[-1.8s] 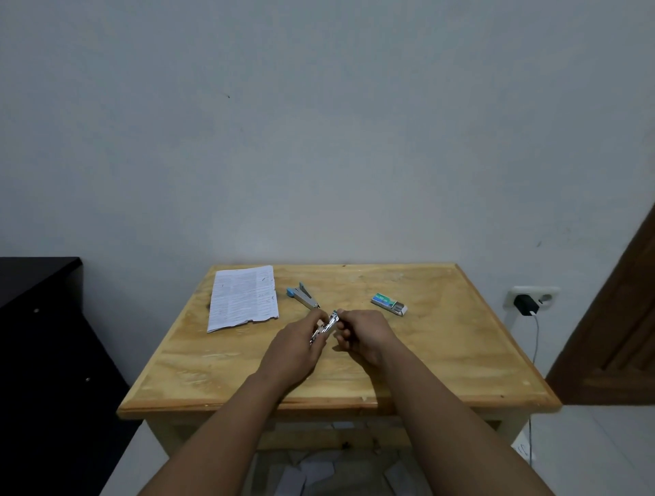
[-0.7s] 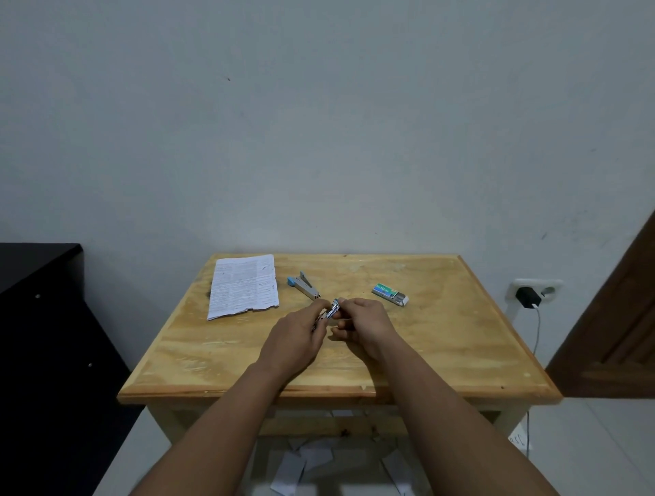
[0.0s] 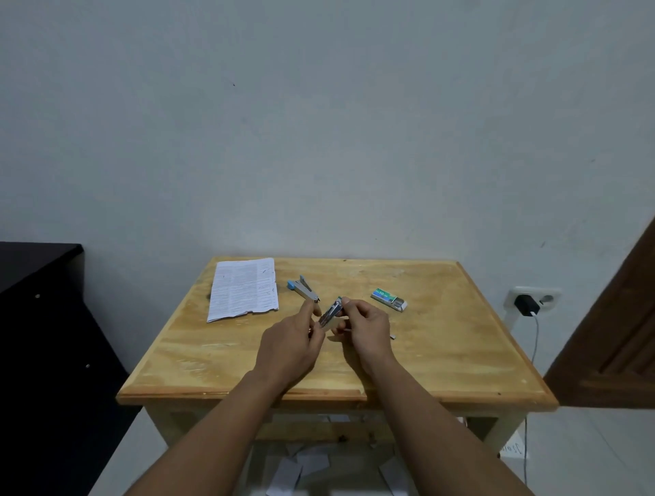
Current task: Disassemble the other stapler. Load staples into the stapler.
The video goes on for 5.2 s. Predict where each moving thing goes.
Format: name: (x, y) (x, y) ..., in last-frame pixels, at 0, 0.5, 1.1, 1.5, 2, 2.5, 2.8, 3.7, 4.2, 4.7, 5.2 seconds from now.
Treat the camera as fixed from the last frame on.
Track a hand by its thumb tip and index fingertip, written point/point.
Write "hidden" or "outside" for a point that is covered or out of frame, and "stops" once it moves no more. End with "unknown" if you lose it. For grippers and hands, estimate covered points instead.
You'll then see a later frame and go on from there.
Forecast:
green and silver stapler: (329, 314) (323, 316) (315, 316) (315, 319) (311, 325) (329, 315) (349, 323) (337, 307) (343, 314) (354, 363) (368, 350)
left hand: (319, 322)/(319, 312) (313, 321)/(318, 317) (311, 320)/(313, 319) (314, 322)/(315, 316) (316, 322)/(311, 324) (318, 310)/(316, 300) (341, 316)/(346, 323) (324, 299)/(326, 304) (325, 319)/(332, 309) (345, 320)/(348, 301) (371, 293)/(372, 284)
right hand: (345, 302)/(335, 308) (345, 308)/(338, 297) (336, 314)/(330, 300) (335, 311)/(334, 306) (339, 326)/(324, 318) (378, 297)/(375, 289) (389, 288)/(349, 283) (401, 290)/(386, 310) (404, 309)/(402, 316) (426, 306)/(417, 298) (408, 304)/(409, 306)

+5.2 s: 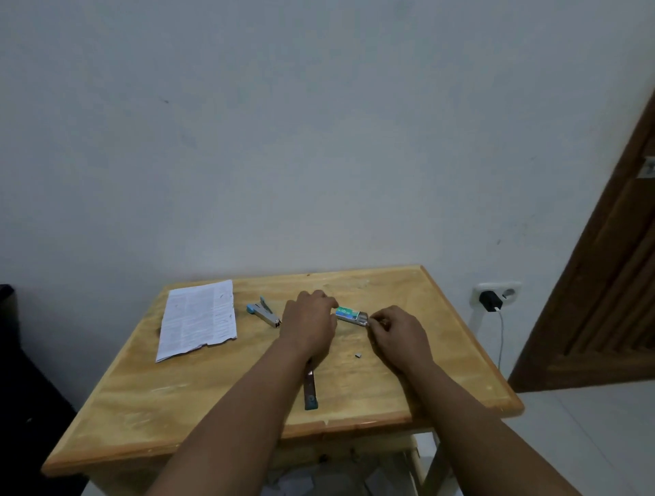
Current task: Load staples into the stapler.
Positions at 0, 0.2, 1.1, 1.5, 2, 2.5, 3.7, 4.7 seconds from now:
green and silver stapler: (310, 382) (310, 382) (310, 382) (310, 382) (310, 382) (310, 382) (310, 382) (267, 361)
strip of staples: hidden hidden hidden (389, 314) (418, 314) (418, 314) hidden (361, 315)
left hand: (332, 310)/(334, 299) (340, 314)/(345, 317) (341, 315)/(344, 318) (340, 317)/(345, 317) (342, 316)/(344, 311) (342, 315)/(344, 308) (326, 345)/(292, 330) (281, 350)/(286, 328)
right hand: (372, 318)/(373, 319) (372, 318)/(374, 319) (363, 318)/(367, 319) (391, 312)/(395, 315) (372, 314)/(371, 312) (364, 318)/(361, 314) (392, 324)/(395, 324) (367, 315)/(368, 314)

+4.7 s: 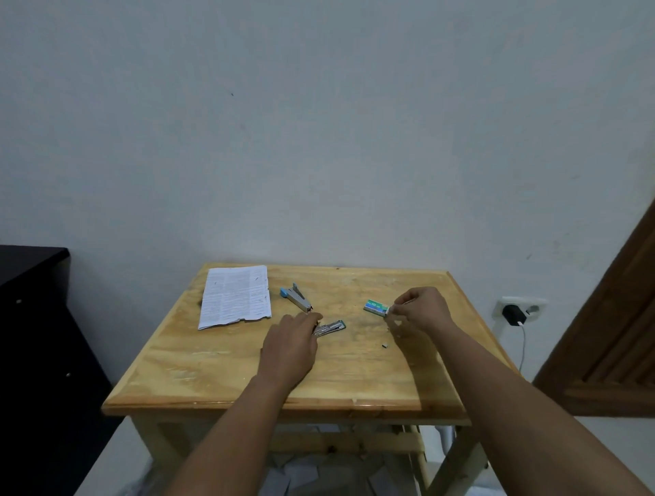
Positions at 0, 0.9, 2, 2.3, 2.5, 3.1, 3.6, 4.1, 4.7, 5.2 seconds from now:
green and silver stapler: (321, 331) (311, 336) stops
strip of staples: (391, 310) (328, 327) (324, 334) (325, 335) (325, 335) (324, 332) (327, 329) (330, 326) (332, 322) (337, 324)
right hand: (396, 311)/(397, 310) (332, 334)/(330, 329) (332, 334)/(328, 333) (332, 335)/(329, 334) (330, 336)/(326, 332) (327, 332)/(324, 329) (332, 325)/(332, 327) (333, 319)/(332, 321) (340, 323)/(340, 322) (341, 324)/(340, 324)

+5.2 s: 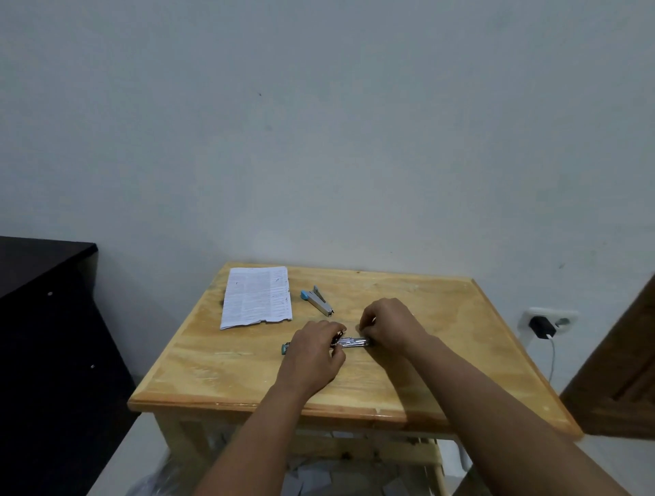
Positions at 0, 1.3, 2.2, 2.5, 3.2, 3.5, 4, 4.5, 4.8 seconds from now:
green and silver stapler: (338, 344) (338, 343) (337, 343) (339, 343) (351, 343) (338, 344) (351, 333) (356, 333) (339, 311)
strip of staples: (359, 329) (348, 338) hidden hidden hidden hidden hidden hidden hidden
left hand: (342, 344)/(346, 325) (342, 344)/(345, 326) (341, 343)/(345, 326) (341, 346)/(345, 320) (343, 347)/(352, 334) (324, 348)/(329, 327) (344, 326)/(348, 304) (346, 334)/(349, 316) (333, 315)/(338, 318)
right hand: (363, 330)/(361, 330) (350, 337)/(353, 336) (351, 342)/(346, 337) (360, 340)/(360, 340) (364, 343)/(360, 331) (358, 341)/(355, 333) (357, 343)/(359, 318) (365, 340)/(360, 318) (372, 303)/(374, 295)

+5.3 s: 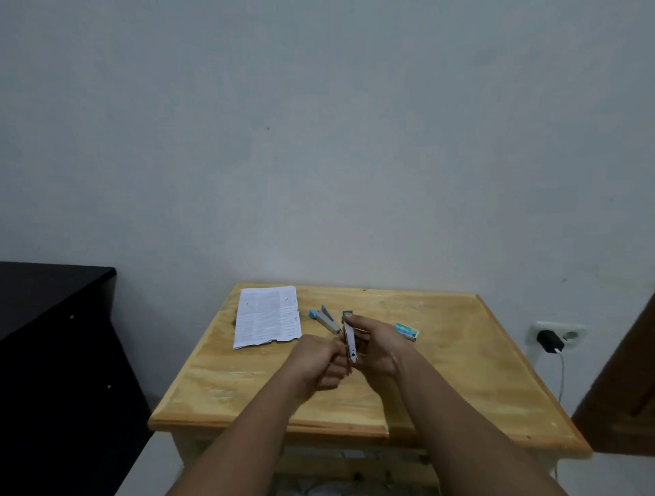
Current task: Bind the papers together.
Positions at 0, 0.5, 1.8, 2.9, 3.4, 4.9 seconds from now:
green and silver stapler: (349, 337) (321, 298) (326, 302) (330, 303) (330, 337) (304, 347)
printed paper sheets: (267, 316) (267, 316) (278, 322) (279, 290) (273, 305) (282, 307)
left hand: (337, 347)/(350, 356) (249, 319)/(237, 310) (250, 310)/(249, 309) (265, 302)/(261, 296) (258, 320)/(238, 295) (272, 329)/(266, 324)
right hand: (338, 322)/(337, 335) (309, 307)/(316, 309) (303, 307)/(316, 302) (301, 298)/(309, 295) (308, 327)/(313, 337) (286, 348)/(295, 348)

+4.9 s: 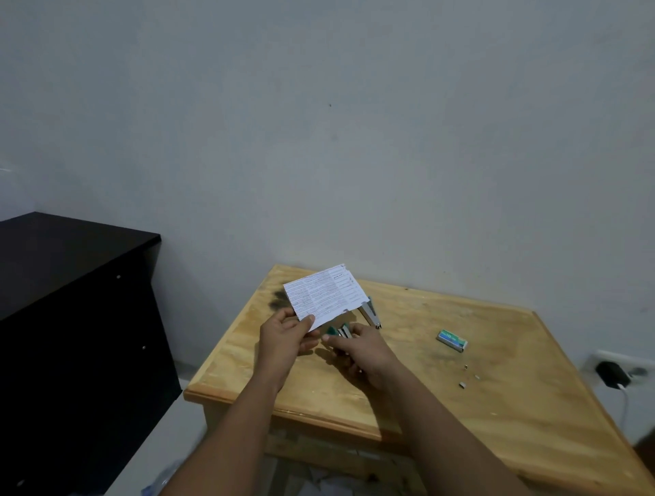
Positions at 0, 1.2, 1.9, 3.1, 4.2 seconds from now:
green and silver stapler: (344, 341) (348, 340) (352, 336) (341, 336) (385, 301)
printed paper sheets: (325, 296) (328, 297) (339, 301) (337, 307) (317, 307)
left hand: (313, 317)/(307, 311) (315, 320)/(308, 313) (324, 325)/(318, 318) (314, 321)/(314, 312) (296, 312)/(302, 299)
right hand: (327, 339)/(334, 340) (340, 333)/(333, 335) (341, 322)/(341, 331) (335, 323)/(333, 332) (386, 303)/(390, 306)

